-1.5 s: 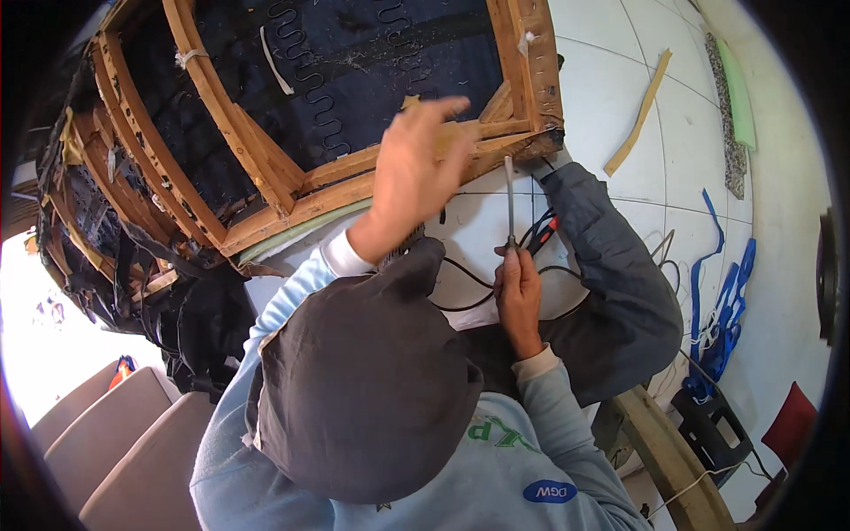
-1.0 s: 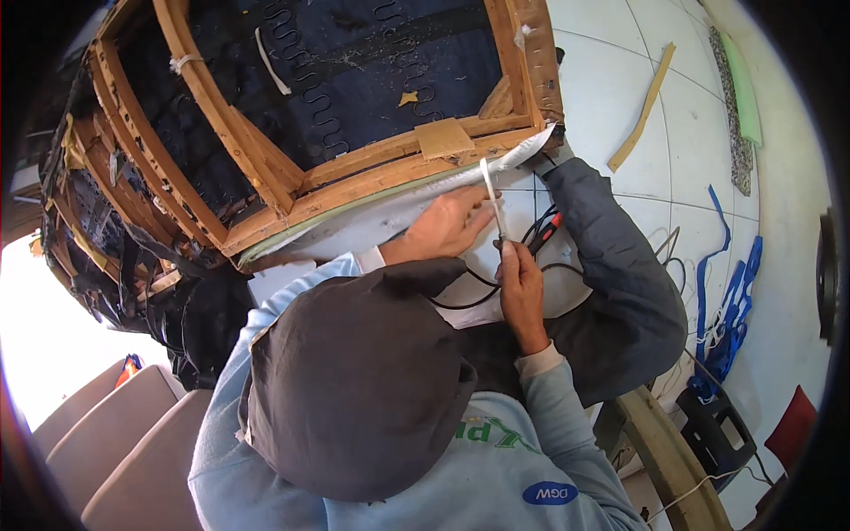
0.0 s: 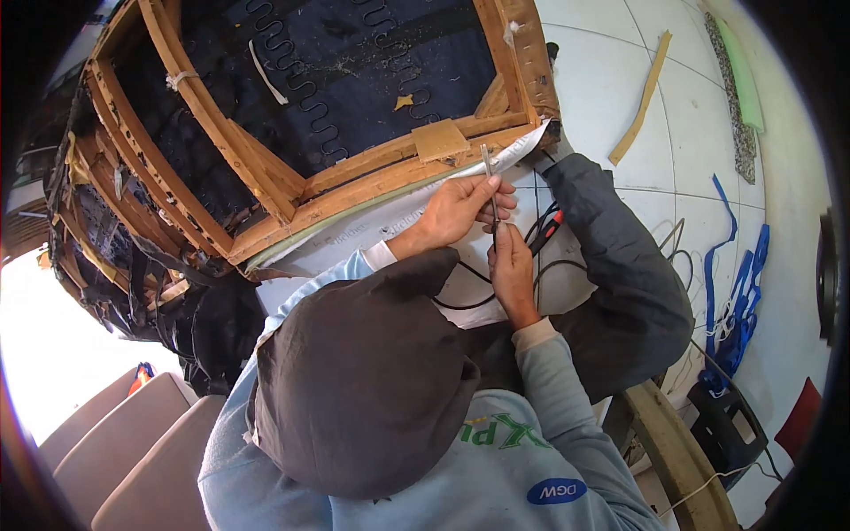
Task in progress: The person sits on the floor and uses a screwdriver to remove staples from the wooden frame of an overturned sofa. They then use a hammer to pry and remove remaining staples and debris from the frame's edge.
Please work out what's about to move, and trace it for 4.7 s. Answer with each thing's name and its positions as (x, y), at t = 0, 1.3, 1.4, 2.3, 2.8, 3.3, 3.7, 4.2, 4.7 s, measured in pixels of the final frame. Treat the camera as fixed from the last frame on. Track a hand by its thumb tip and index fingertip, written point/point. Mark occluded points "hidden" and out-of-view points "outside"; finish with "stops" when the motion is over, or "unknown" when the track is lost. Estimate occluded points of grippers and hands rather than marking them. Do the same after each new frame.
flathead screwdriver with black handle: (494, 212) (509, 220) (510, 222) (523, 207) (493, 216) (549, 204) (530, 223) (536, 217) (557, 211)
white printed lining sheet: (392, 215) (392, 215) (392, 215) (392, 215) (392, 215) (435, 208) (447, 210) (488, 168) (499, 165)
left hand: (493, 176)/(508, 195) (504, 183)/(515, 201) (505, 182)/(515, 203) (508, 170)/(519, 190) (488, 161)/(508, 182) (483, 144)/(478, 120) (488, 156)/(490, 139) (486, 193)/(483, 188) (500, 176)/(500, 135)
right hand: (502, 225)/(486, 234) (517, 222)/(495, 241) (517, 221)/(498, 242) (523, 224)/(539, 227) (511, 219)/(499, 268) (553, 221)/(530, 246) (531, 239)/(528, 254) (536, 240)/(533, 250) (549, 236)/(536, 244)

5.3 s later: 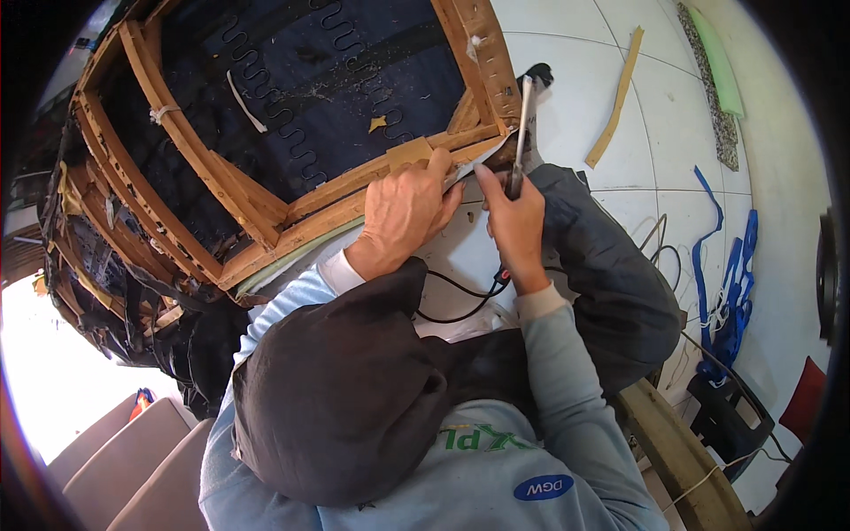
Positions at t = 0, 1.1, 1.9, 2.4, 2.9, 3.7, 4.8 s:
flathead screwdriver with black handle: (521, 146) (516, 132) (533, 153) (520, 211) (503, 221) (497, 220) (478, 217)
white printed lining sheet: (458, 173) (399, 225) (400, 226) (277, 280) (272, 282) (271, 281) hidden
left hand: (459, 187)/(442, 176) (482, 171)/(497, 204) (496, 193)/(504, 209) (505, 148)/(490, 134) (491, 140)/(476, 136) (488, 139)/(471, 137) (481, 135)/(468, 131)
right hand: (481, 171)/(485, 190) (494, 159)/(495, 179) (510, 179)/(510, 197) (513, 238)/(515, 226) (505, 242)/(504, 229) (499, 241)/(497, 230) (474, 230)/(463, 227)

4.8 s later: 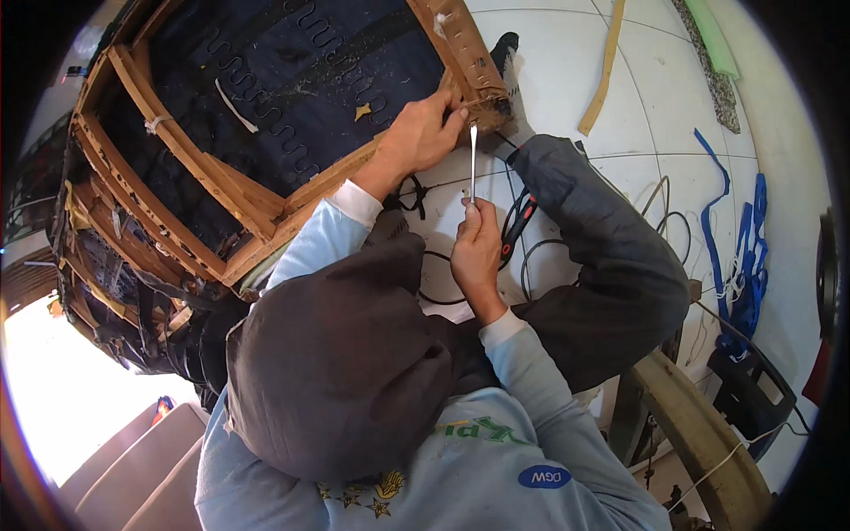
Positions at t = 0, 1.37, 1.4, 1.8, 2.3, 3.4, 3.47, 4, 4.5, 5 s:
flathead screwdriver with black handle: (473, 192) (464, 183) (470, 179) (480, 176) (486, 152) (497, 175) (495, 174) (509, 159) (506, 150) (499, 152)
left hand: (465, 110)/(454, 108) (466, 95)/(451, 98) (465, 95)/(450, 99) (465, 96)/(452, 97) (474, 105)/(472, 102) (469, 105)/(459, 97) (469, 106)/(457, 96) (498, 127)/(443, 108) stops
right hand: (469, 206)/(459, 204) (475, 167)/(452, 191) (477, 166)/(458, 189) (487, 160)/(469, 183) (487, 159)/(479, 168) (491, 191)/(496, 172) (491, 192)/(495, 173) (513, 189)/(516, 165) (509, 167)/(517, 170) (498, 158)/(507, 177)

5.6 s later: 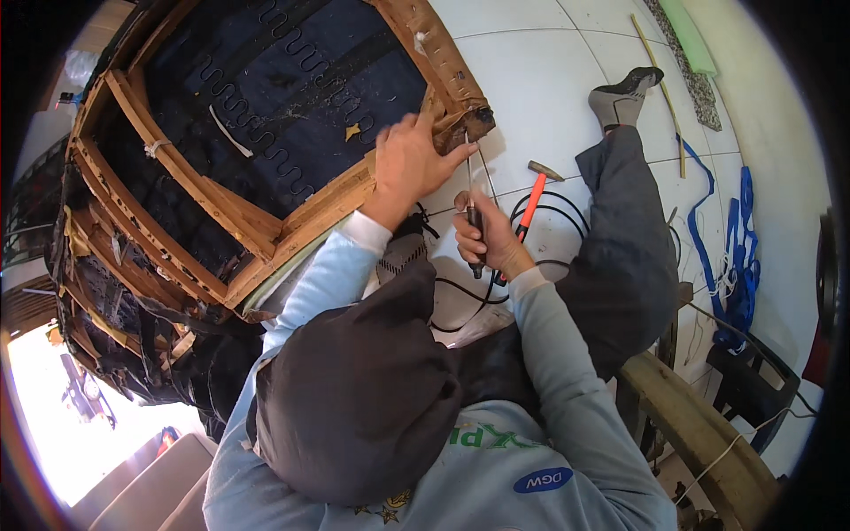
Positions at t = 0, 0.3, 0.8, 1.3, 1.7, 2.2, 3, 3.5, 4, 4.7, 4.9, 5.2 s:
flathead screwdriver with black handle: (473, 206) (490, 199) (480, 194) (509, 200) (504, 194) (509, 193) (515, 183) (515, 180) (494, 196) (512, 202) (521, 198) (510, 189)
white printed lining sheet: (283, 285) (335, 248) (335, 248) (335, 248) (278, 288) (277, 289) (287, 282) (294, 276) (294, 276) (303, 266) stops
left hand: (476, 144)/(435, 126) (486, 182)/(478, 185) (490, 158)/(497, 177) (408, 57)/(393, 42) (500, 144)/(449, 127) (498, 143)/(454, 128) (500, 137)/(450, 125) (502, 136)/(450, 124) (500, 139)/(453, 128) (482, 133)/(460, 101) (490, 127)/(491, 108) (476, 116)/(472, 110)
right hand: (477, 183)/(469, 214) (488, 186)/(477, 207) (494, 205)/(473, 232) (507, 216)/(499, 227) (499, 216)/(512, 208) (506, 216)/(519, 200) (511, 205)/(515, 188) (513, 197)/(518, 182) (505, 186)/(497, 225) (519, 199)/(491, 214) (523, 195)/(502, 205) (502, 206)/(505, 203)

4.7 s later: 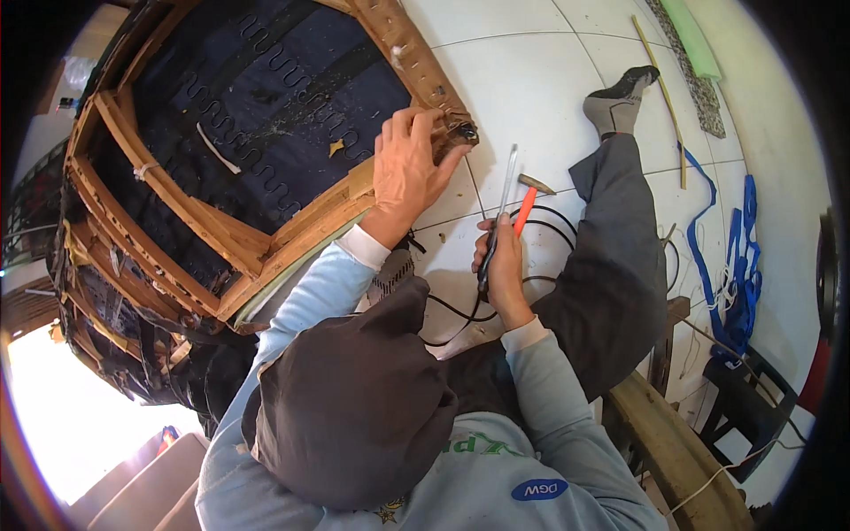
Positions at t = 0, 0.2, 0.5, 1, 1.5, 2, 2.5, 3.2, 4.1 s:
flathead screwdriver with black handle: (499, 216) (509, 212) (497, 204) (501, 208) (485, 211) (483, 209) (496, 198) (483, 204) (529, 189)
left hand: (466, 147)/(443, 113) (474, 141)/(475, 121) (460, 129)/(456, 123) (454, 126)/(441, 121) (467, 129)/(460, 124) (479, 150)/(430, 133) (488, 150)/(435, 136) (481, 145)/(434, 134) (470, 149)/(432, 117)
right hand: (506, 214)/(478, 228) (510, 210)/(489, 219) (487, 222)/(492, 218) (492, 225)/(497, 214) (482, 230)/(488, 217) (479, 226)/(486, 214) (492, 214)/(498, 197) (490, 200)/(472, 220) (536, 184)/(504, 215)

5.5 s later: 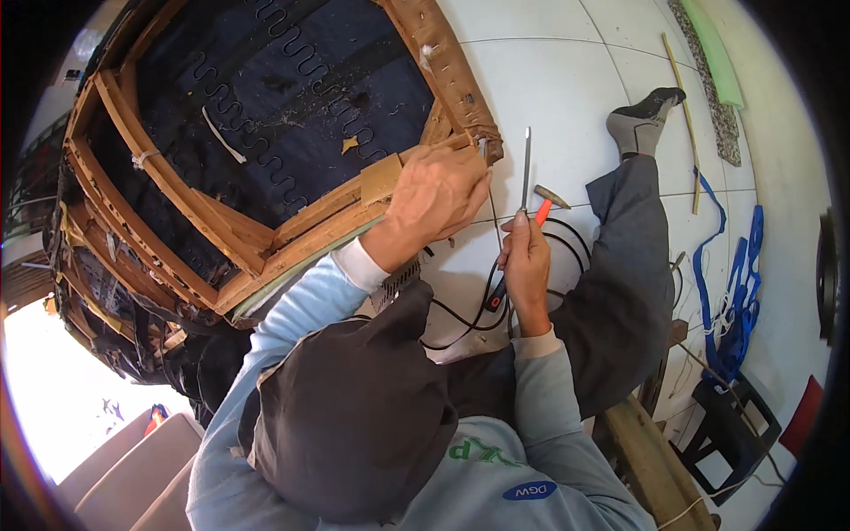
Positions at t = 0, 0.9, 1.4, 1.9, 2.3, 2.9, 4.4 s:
flathead screwdriver with black handle: (523, 203) (531, 202) (547, 178) (551, 170) (560, 174) (548, 159) (556, 171)
white printed lining sheet: (272, 303) hidden hidden hidden hidden hidden (373, 247)
left hand: (484, 173)/(469, 176) (502, 152)/(447, 144) (492, 145)/(459, 145) (484, 153)/(461, 144) (479, 150)/(458, 152) (479, 158)/(465, 148) (480, 214)/(486, 204)
right hand: (516, 216)/(502, 232) (531, 211)/(550, 213) (532, 183)/(550, 181) (549, 181)/(570, 180) (561, 184)/(582, 183) (550, 168)/(565, 168) (520, 165)/(532, 189)

